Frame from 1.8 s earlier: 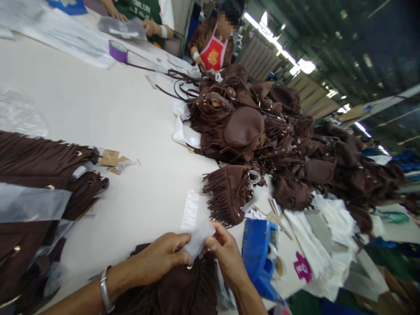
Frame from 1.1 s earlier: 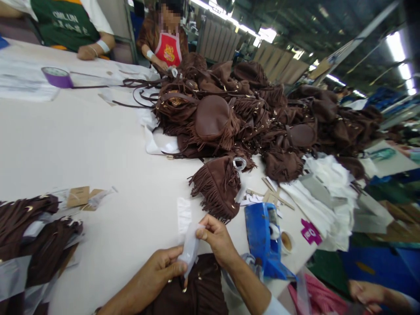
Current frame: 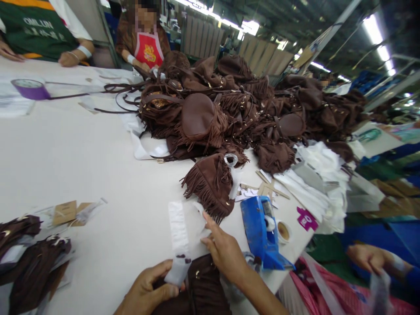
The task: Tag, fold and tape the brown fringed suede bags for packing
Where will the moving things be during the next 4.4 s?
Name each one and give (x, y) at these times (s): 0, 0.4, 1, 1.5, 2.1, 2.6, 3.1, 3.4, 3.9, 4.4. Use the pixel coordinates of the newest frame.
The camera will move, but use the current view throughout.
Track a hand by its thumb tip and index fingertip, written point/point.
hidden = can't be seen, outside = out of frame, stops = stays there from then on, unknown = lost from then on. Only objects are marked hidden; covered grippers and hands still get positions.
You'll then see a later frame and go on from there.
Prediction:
brown fringed suede bag with white-wrapped tassel: (200, 289) (184, 304) (178, 306) (174, 311) outside (171, 313) (172, 313) outside outside outside
narrow translucent paper strip: (199, 209) (190, 217) (175, 230) stops
left hand: (178, 288)/(184, 280) (181, 286)/(183, 285) (182, 277)/(183, 285) (178, 273)/(180, 285) (180, 269)/(185, 281) (178, 277)/(180, 280) (181, 272)/(182, 285) (181, 276)/(183, 284) (155, 311)/(160, 282) (149, 304)/(154, 303)
right hand: (207, 238)/(203, 218) (187, 272)/(184, 255) (189, 258)/(195, 260) (186, 274)/(184, 245) (186, 262)/(187, 255) (190, 255)/(189, 254) (191, 253)/(191, 253) (190, 259)/(190, 256) (174, 303)/(165, 274) (179, 292)/(173, 278)

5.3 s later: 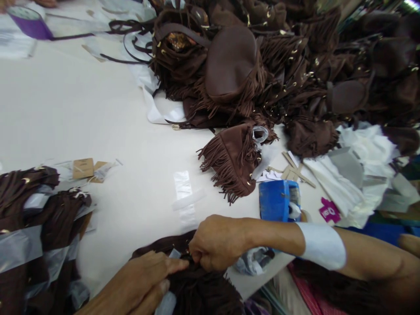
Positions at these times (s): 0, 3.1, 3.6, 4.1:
brown fringed suede bag with white-wrapped tassel: (194, 284) hidden hidden (179, 304)
stack of brown fringed bags with white paper bands: (34, 241) hidden (43, 75) (43, 75)
left hand: (166, 285)/(184, 267) (46, 108)/(23, 100) (89, 172)/(98, 165) (158, 279)/(161, 244)

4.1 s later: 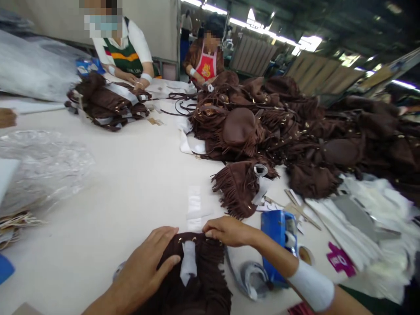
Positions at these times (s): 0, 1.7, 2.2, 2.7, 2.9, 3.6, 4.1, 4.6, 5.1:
brown fringed suede bag with white-wrapped tassel: (187, 280) (198, 253) (199, 257) (200, 255) (197, 258) (194, 258) (196, 260) (198, 257) (199, 247)
left hand: (176, 254)/(180, 232) (195, 255)/(201, 246) (195, 257)/(200, 257) unknown
right hand: (208, 238)/(203, 236) (217, 243)/(214, 240) (219, 247)/(218, 249) (222, 252)/(214, 254) (223, 251)/(214, 253) (226, 254)/(219, 256) (223, 256)/(216, 255) (231, 262)/(226, 262) (217, 253)/(206, 228)

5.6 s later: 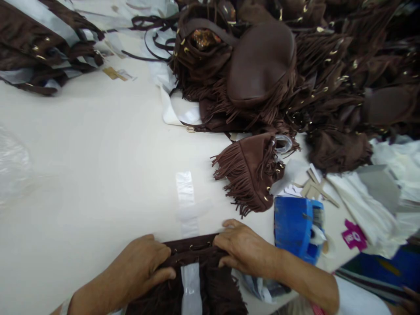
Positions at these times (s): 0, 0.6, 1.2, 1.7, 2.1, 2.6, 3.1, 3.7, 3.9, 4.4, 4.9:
brown fringed suede bag with white-wrapped tassel: (190, 282) (183, 292) (185, 285) outside outside (180, 309) (177, 311) (186, 307) stops
left hand: (173, 272)/(162, 269) (148, 271)/(155, 267) (150, 269)/(157, 253) (160, 286)/(176, 261) (168, 272)/(187, 262) (190, 267)/(190, 270) (190, 268)/(190, 275) (188, 266)/(190, 270) (191, 263)/(192, 270) (193, 269)/(192, 267) (195, 269)/(194, 269)
right hand: (220, 267)/(219, 254) (217, 265)/(217, 252) (218, 271)/(213, 246) outside/(165, 291) (195, 266)/(196, 248) (195, 261)/(195, 243) (195, 261)/(197, 243) (208, 253)/(207, 243) (208, 258)/(207, 243) (207, 251)/(209, 246) (200, 263)/(203, 239)

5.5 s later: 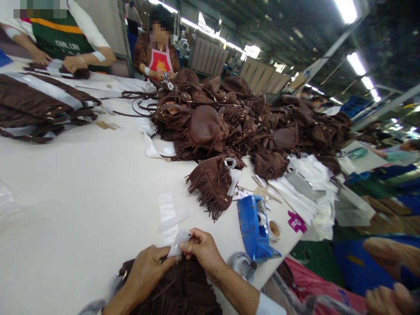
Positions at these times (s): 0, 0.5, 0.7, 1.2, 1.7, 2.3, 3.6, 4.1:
brown fringed suede bag with white-wrapped tassel: (174, 287) (172, 299) (172, 298) (175, 301) (169, 308) (171, 313) (168, 279) (169, 274)
left hand: (180, 256)/(176, 267) (178, 261)/(176, 268) (179, 261)/(176, 267) (179, 261)/(174, 266) (167, 272)/(171, 251) (165, 256)/(171, 248) (145, 287)/(138, 286) (139, 284)/(139, 273)
right hand: (180, 245)/(183, 244) (182, 260)/(176, 254) (184, 256)/(179, 251) (187, 256)/(185, 247) (187, 260)/(185, 242) (183, 253)/(177, 238) (186, 269)/(191, 263) (187, 251)/(192, 250)

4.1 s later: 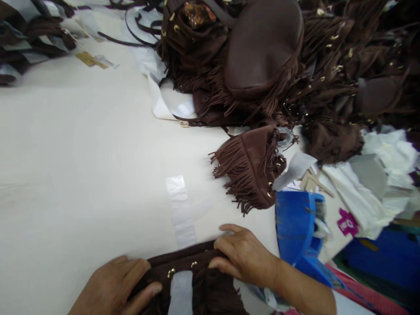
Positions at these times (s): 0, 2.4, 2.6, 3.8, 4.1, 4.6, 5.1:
brown fringed suede bag with white-wrapped tassel: (187, 287) (199, 282) (199, 306) outside outside outside outside
right hand: (212, 265)/(217, 258) (225, 250)/(227, 230) (236, 254)/(244, 227) outside outside outside outside

